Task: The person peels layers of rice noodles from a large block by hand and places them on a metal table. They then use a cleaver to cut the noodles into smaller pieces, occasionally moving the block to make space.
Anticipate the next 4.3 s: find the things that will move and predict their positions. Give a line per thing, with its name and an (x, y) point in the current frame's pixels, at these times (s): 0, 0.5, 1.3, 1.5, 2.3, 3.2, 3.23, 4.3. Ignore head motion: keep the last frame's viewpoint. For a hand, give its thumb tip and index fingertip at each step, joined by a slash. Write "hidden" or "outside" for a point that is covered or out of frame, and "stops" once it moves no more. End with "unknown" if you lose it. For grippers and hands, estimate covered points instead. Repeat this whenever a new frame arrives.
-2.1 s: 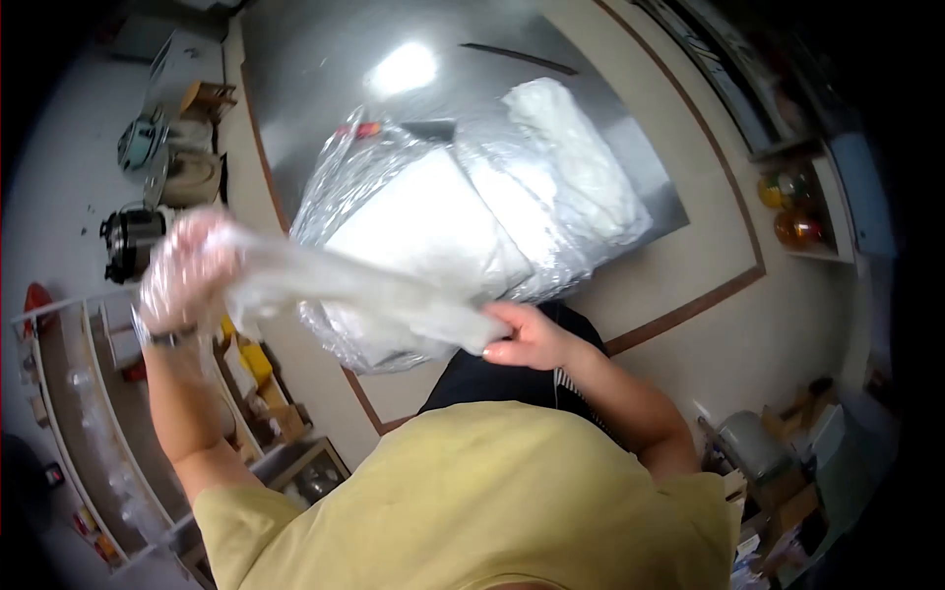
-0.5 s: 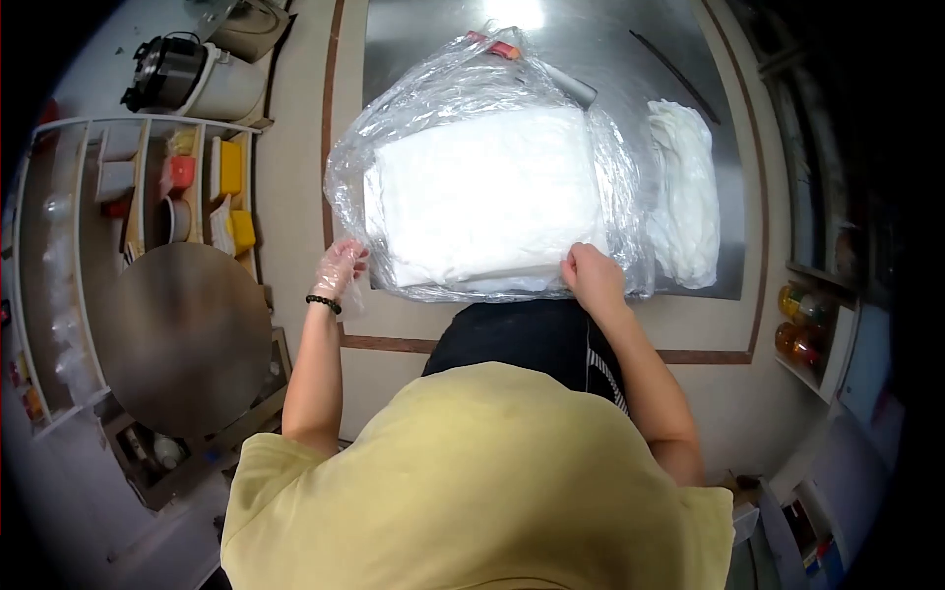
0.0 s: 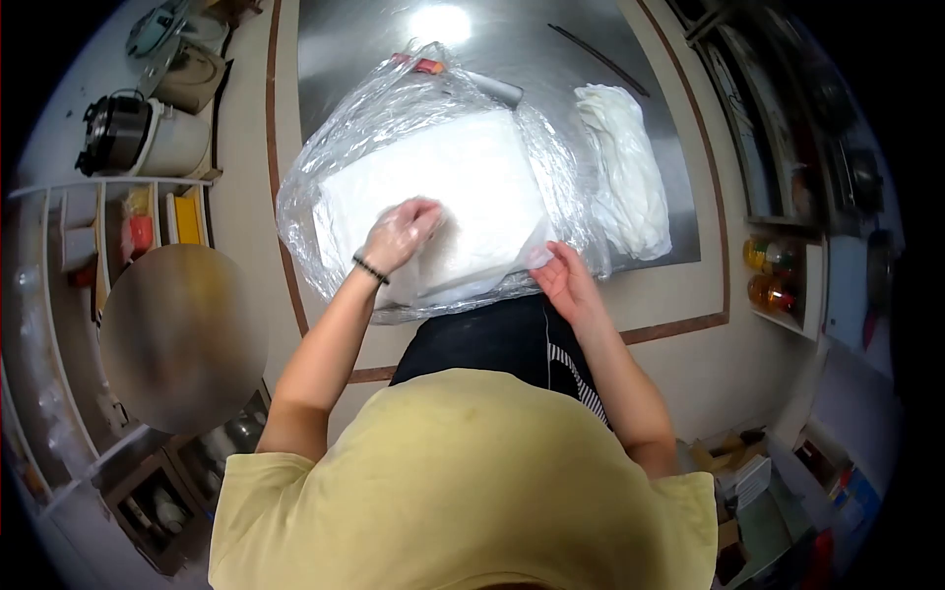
white rice noodle sheet: (450, 206) (458, 204) (401, 219) (339, 241) (369, 250) (265, 343) (259, 340) (626, 162)
left hand: (436, 215)/(431, 213) (481, 131)/(476, 125) (330, 155)/(341, 153) (227, 212)/(236, 206) (355, 181)/(367, 169) (197, 355)/(194, 339) (188, 348)/(183, 334) (563, 74)/(545, 59)
right hand: (557, 245)/(547, 246) (443, 275)/(436, 255) (389, 312)/(379, 288) (312, 349)/(297, 325) (407, 318)/(407, 299) (347, 349)/(338, 341) (341, 352)/(335, 347) (667, 278)/(672, 266)

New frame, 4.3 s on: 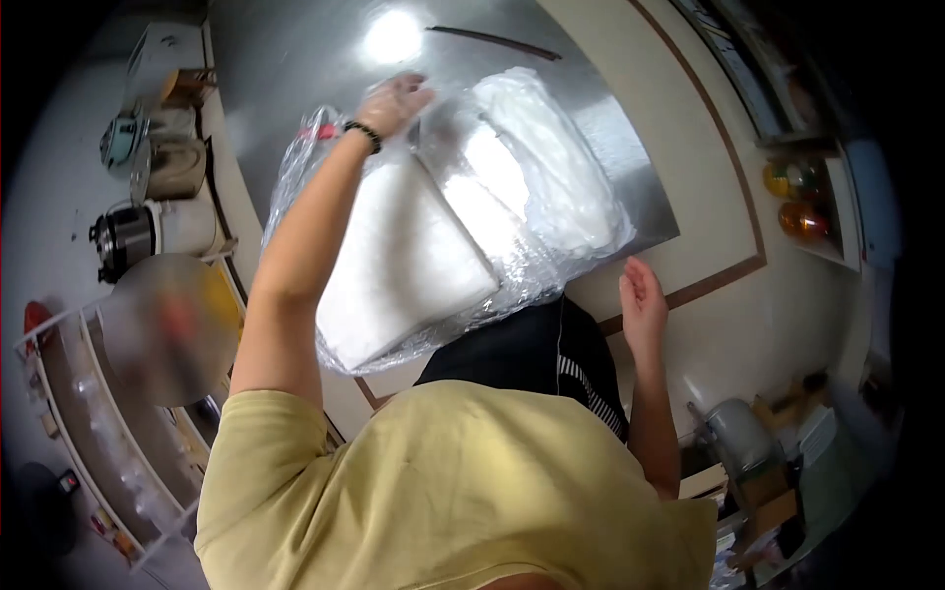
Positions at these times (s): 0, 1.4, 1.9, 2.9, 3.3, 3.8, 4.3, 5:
left hand: (431, 95)/(416, 81) (321, 347)/(327, 349) (407, 319)/(409, 305) (419, 318)/(416, 307) (340, 366)/(344, 366) (355, 351)/(358, 354) (358, 353)/(359, 359) (294, 269)/(298, 269)
right hand: (623, 276)/(631, 258) (476, 237)/(474, 248) (512, 251)/(508, 266) (527, 220)/(540, 239) (474, 254)/(482, 240) (449, 276)/(456, 263) (366, 335)/(370, 327) (339, 279)/(347, 273)

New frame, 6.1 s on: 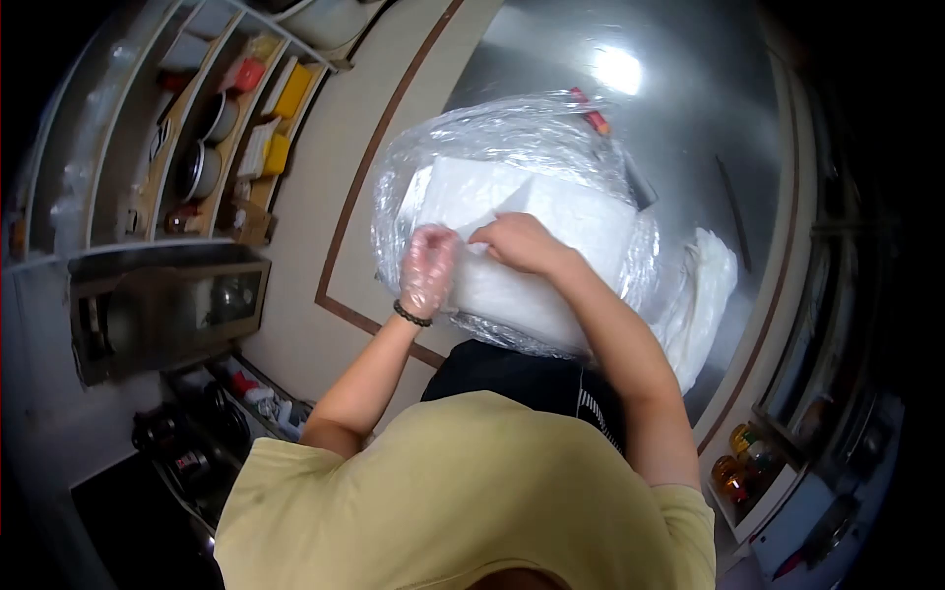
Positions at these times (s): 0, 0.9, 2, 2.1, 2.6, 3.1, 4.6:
white rice noodle sheet: (509, 273) (544, 267) (580, 291) (583, 301) (597, 362) (745, 347) (703, 291)
left hand: (447, 247)/(445, 237) (499, 338)/(494, 331) (536, 308)/(507, 266) (540, 310)/(511, 265) (539, 362)/(549, 348) (689, 415)/(682, 411) (415, 278)/(414, 279)
right hand: (489, 248)/(472, 234) (604, 253)/(590, 252) (608, 236)/(599, 227) (623, 273)/(614, 265) (657, 374)/(648, 363) (786, 288)/(778, 285) (559, 273)/(555, 262)

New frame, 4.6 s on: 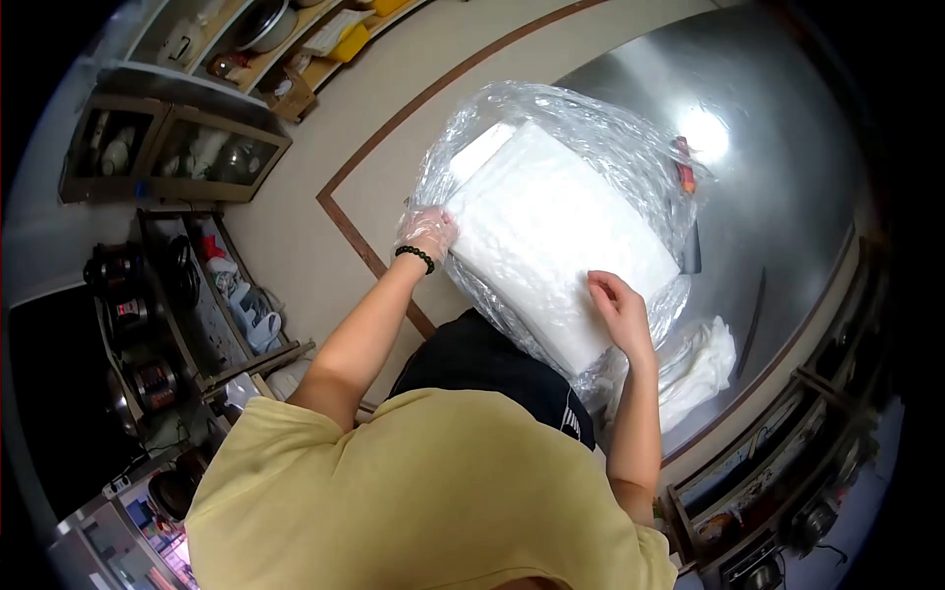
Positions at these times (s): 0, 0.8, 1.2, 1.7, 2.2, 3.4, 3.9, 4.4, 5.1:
white rice noodle sheet: (558, 239) (571, 250) (564, 241) (549, 243) (601, 240) (613, 314) (674, 438) (669, 404) (687, 386)
left hand: (449, 221)/(444, 222) (486, 207)/(486, 210) (494, 193)/(494, 188) (525, 224)/(519, 190) (573, 280)/(577, 253) (575, 330)/(564, 281) (602, 418)/(616, 410) (613, 411)/(610, 412) (448, 242)/(430, 236)
right hand: (594, 289)/(594, 277) (627, 355)/(628, 343) (606, 285)/(606, 275) (518, 141)/(534, 143) (661, 237)/(659, 232) (660, 283)/(661, 278) (742, 470)/(745, 465) (722, 356)/(729, 333) (628, 344)/(631, 326)

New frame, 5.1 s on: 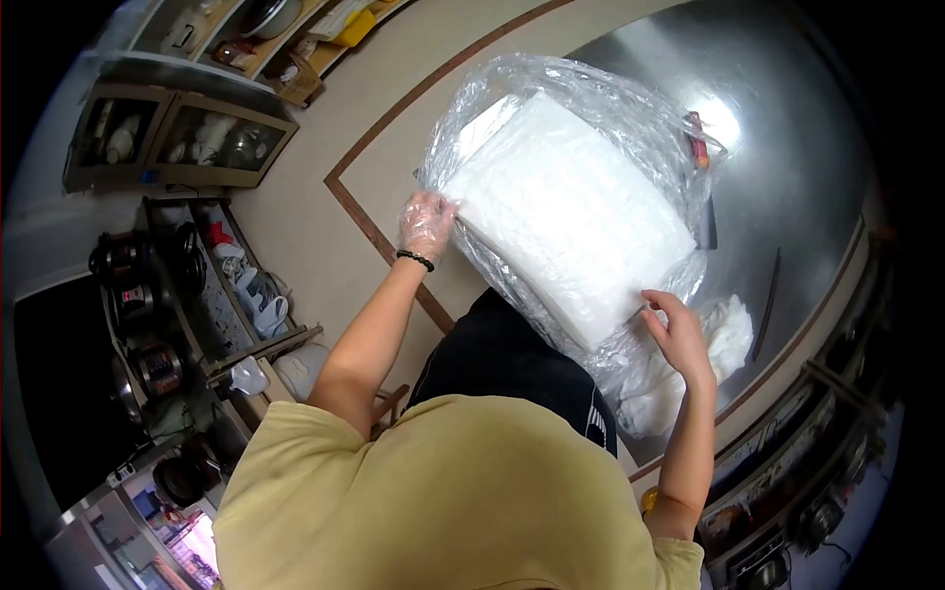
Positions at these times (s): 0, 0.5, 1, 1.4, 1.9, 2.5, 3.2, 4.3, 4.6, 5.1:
pair of dark chopsticks: (771, 305) (771, 305) (771, 305) (771, 305) (771, 305) (771, 305) (771, 305) (771, 305) (771, 305) (782, 338)
clear plastic wrap: (617, 111) (617, 111) (617, 111) (617, 111) (617, 112) (623, 112) (605, 110) (632, 180) (630, 182) (636, 189)
left hand: (459, 210)/(441, 204) (428, 176)/(420, 177) (456, 187)/(455, 177) (456, 176)/(449, 172) (471, 123)/(472, 126) (510, 191)/(479, 168) (481, 82)/(482, 93) (409, 73)/(414, 67) (355, 171)/(359, 166) (601, 429)/(597, 416)
right hand: (649, 314)/(650, 296) (648, 330)/(651, 312) (650, 354)/(654, 337) (645, 364)/(650, 348) (654, 373)/(659, 356) (681, 416)/(682, 408) (533, 346)/(547, 313) (693, 284)/(700, 282) (672, 299)/(681, 293) (751, 376)/(754, 371)

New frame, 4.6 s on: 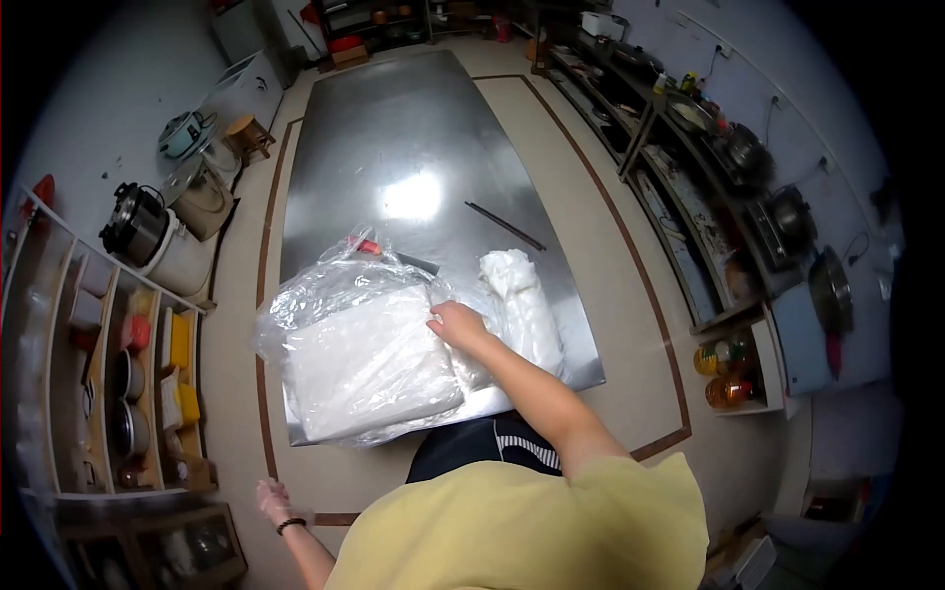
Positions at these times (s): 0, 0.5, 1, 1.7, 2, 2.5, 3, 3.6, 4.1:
red-handled cleaver: (406, 261) (406, 261) (406, 261) (391, 251) (451, 221) (454, 192) (443, 152) (523, 166) (524, 173)
pair of dark chopsticks: (506, 226) (515, 222) (485, 187) (480, 115) stops
left hand: (258, 477)/(259, 475) (518, 417)/(507, 416) (539, 463)/(533, 465) (575, 332)/(571, 333) (587, 359)/(582, 364) (536, 373)/(528, 388) (539, 359)/(511, 372) (547, 357)/(534, 367) (538, 371)/(517, 400)
right hand: (436, 324)/(440, 314) (553, 255)/(552, 250) (493, 212)/(486, 208) (385, 248)/(381, 251) (463, 200)/(457, 198) (478, 183)/(469, 179) (469, 152)/(468, 148) (549, 175)/(552, 171) (550, 178)/(553, 175)

